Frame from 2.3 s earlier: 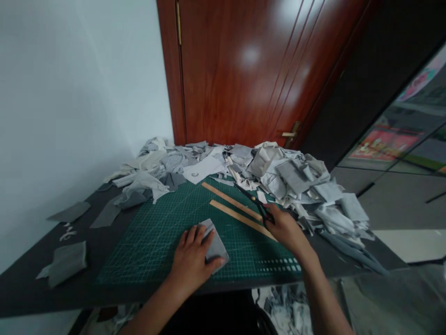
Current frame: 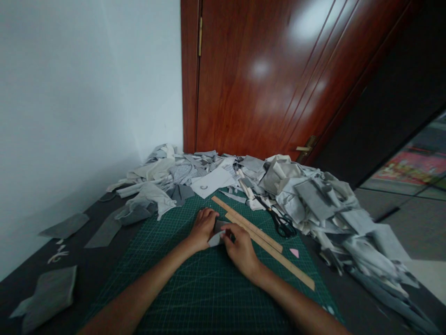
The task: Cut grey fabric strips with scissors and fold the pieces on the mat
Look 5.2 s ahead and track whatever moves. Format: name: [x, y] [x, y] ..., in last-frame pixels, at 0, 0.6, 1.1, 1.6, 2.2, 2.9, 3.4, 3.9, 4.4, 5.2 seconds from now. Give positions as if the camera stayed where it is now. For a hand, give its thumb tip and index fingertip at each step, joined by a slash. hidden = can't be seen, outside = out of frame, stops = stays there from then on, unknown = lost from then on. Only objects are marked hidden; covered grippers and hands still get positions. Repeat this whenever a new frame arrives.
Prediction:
small folded grey fabric piece: [219, 231] [221, 243] [222, 259] [225, 250] [224, 232] [233, 229] [232, 233] stops
left hand: [221, 234]/[221, 220] [220, 238]/[219, 218] [227, 248]/[231, 219] [235, 237]/[235, 236] [226, 216]/[228, 215] [226, 223]/[232, 221] [233, 225]/[236, 224] stops
right hand: [226, 237]/[220, 233] [228, 257]/[225, 261] [232, 238]/[226, 224] [234, 232]/[233, 220] [236, 242]/[227, 240] [236, 228]/[239, 238] [234, 230]/[239, 239] [239, 224]/[242, 229] stops

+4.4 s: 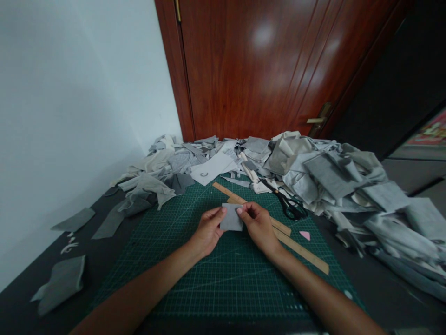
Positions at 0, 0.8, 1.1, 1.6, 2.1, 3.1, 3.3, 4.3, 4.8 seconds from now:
left hand: [228, 208]/[233, 209] [230, 211]/[235, 208] [230, 211]/[235, 208] [228, 209]/[232, 209] [230, 210]/[238, 218] [231, 213]/[237, 214] [230, 211]/[237, 213] [234, 212]/[233, 218] [232, 213]/[227, 221]
right hand: [238, 207]/[241, 214] [237, 207]/[241, 213] [238, 206]/[240, 213] [238, 211]/[238, 215] [237, 220]/[233, 220] [237, 208]/[239, 215] [239, 206]/[244, 216] [239, 207]/[240, 216] [237, 208]/[238, 213]

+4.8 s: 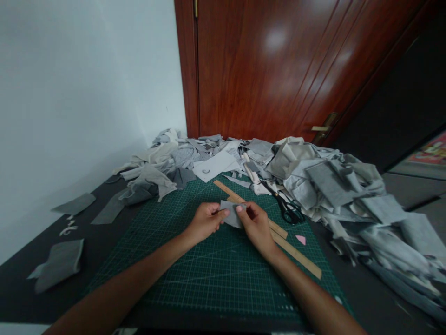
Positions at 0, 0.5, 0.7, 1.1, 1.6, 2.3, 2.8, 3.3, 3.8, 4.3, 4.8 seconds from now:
small folded grey fabric piece: [231, 214] [228, 215] [228, 226] [234, 219] [234, 217] [233, 218] [237, 215] [238, 210] [233, 211] [229, 212] [228, 217]
left hand: [232, 210]/[226, 218] [230, 208]/[224, 219] [231, 216]/[219, 226] [236, 217]/[233, 219] [230, 208]/[228, 211] [231, 210]/[226, 213] [241, 223]/[235, 226] [237, 216]/[233, 220] [231, 211]/[231, 215] [230, 208]/[226, 212] [233, 212]/[232, 214]
right hand: [237, 207]/[237, 212] [233, 211]/[236, 217] [228, 217]/[230, 212] [239, 207]/[242, 215] [241, 206]/[243, 214] [240, 208]/[241, 214] [244, 205]/[245, 210] [248, 203]/[249, 209] [244, 207]/[243, 213] [231, 216]/[236, 203] [235, 212]/[237, 214]

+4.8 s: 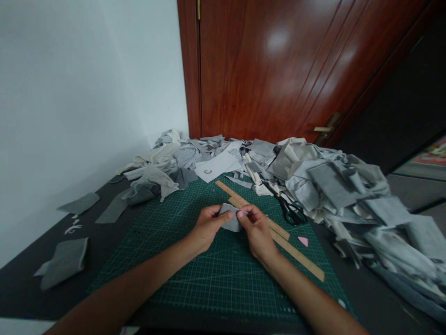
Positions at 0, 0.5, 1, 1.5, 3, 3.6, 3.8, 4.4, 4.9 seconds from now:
small folded grey fabric piece: [231, 218] [232, 225] [233, 231] [233, 233] [231, 222] [232, 223] [232, 224] [228, 218] [231, 221]
left hand: [236, 213]/[235, 215] [237, 215]/[232, 223] [240, 220]/[233, 229] [242, 222]/[227, 232] [235, 212]/[229, 220] [235, 214]/[232, 222] [234, 214]/[232, 222] [230, 210]/[227, 218] [232, 211]/[229, 219]
right hand: [237, 212]/[239, 215] [238, 212]/[236, 210] [244, 204]/[242, 216] [235, 214]/[233, 218] [237, 209]/[236, 218] [235, 211]/[236, 218] [237, 209]/[240, 218] [235, 213]/[237, 214] [241, 208]/[243, 211]

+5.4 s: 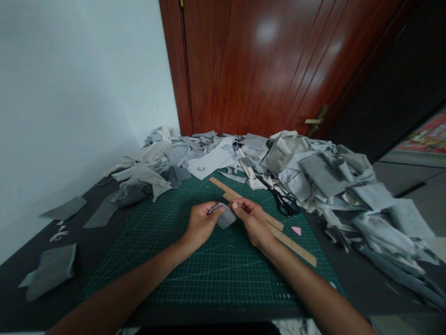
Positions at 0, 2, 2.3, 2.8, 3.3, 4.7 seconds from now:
right hand: [232, 203]/[231, 206] [348, 279]/[341, 263] [239, 204]/[236, 204] [226, 205]/[223, 205] [235, 201]/[233, 207] [226, 203]/[225, 205]

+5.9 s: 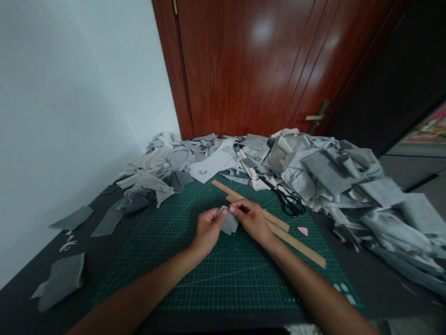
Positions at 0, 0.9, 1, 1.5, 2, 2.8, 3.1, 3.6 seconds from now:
small folded grey fabric piece: [229, 221] [230, 225] [230, 227] [233, 228] stops
left hand: [229, 209]/[229, 219] [230, 210]/[229, 223] [231, 211]/[230, 223] [232, 213]/[230, 227] [231, 216]/[228, 230] [232, 213]/[225, 227] [227, 210]/[226, 222] [229, 212]/[229, 225]
right hand: [229, 208]/[229, 210] [231, 206]/[229, 205] [229, 209]/[226, 206] [232, 206]/[231, 209] [230, 206]/[229, 206] [239, 198]/[240, 202] [230, 209]/[227, 208] [228, 216]/[228, 208]

